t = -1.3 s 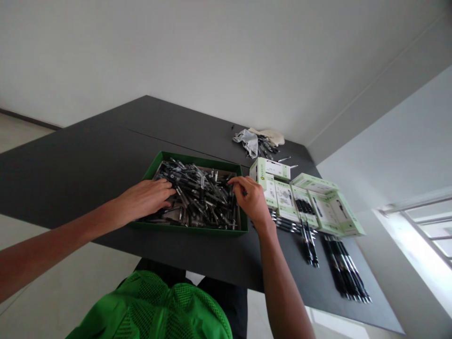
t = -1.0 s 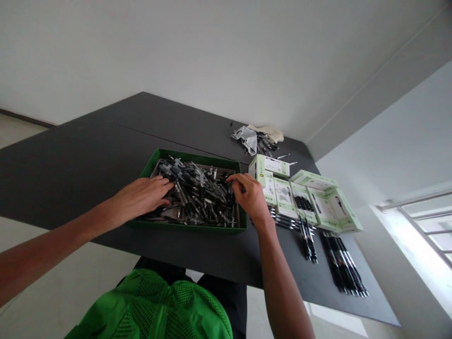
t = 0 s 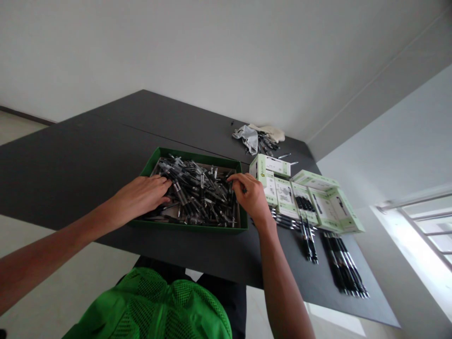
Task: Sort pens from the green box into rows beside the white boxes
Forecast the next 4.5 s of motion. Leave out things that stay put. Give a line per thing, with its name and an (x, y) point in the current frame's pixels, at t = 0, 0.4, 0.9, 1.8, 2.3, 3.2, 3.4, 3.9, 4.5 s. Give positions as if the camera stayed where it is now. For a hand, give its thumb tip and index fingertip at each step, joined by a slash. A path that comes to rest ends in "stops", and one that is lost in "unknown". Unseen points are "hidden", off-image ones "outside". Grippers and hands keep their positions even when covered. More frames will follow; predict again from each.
left hand: (166, 196)/(167, 189) (168, 194)/(170, 186) (168, 196)/(173, 182) (169, 197)/(182, 178) (170, 198)/(187, 181) (183, 204)/(187, 174) (185, 201)/(190, 177) (185, 203)/(193, 178) (180, 207)/(192, 178)

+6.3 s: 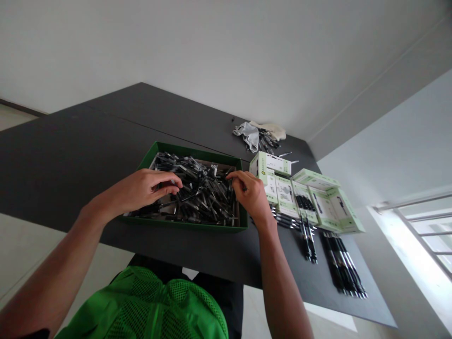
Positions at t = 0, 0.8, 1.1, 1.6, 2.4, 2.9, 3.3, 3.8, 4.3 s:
black and clear pen: hidden (173, 188) (173, 186) (173, 186) (169, 190) (168, 193) stops

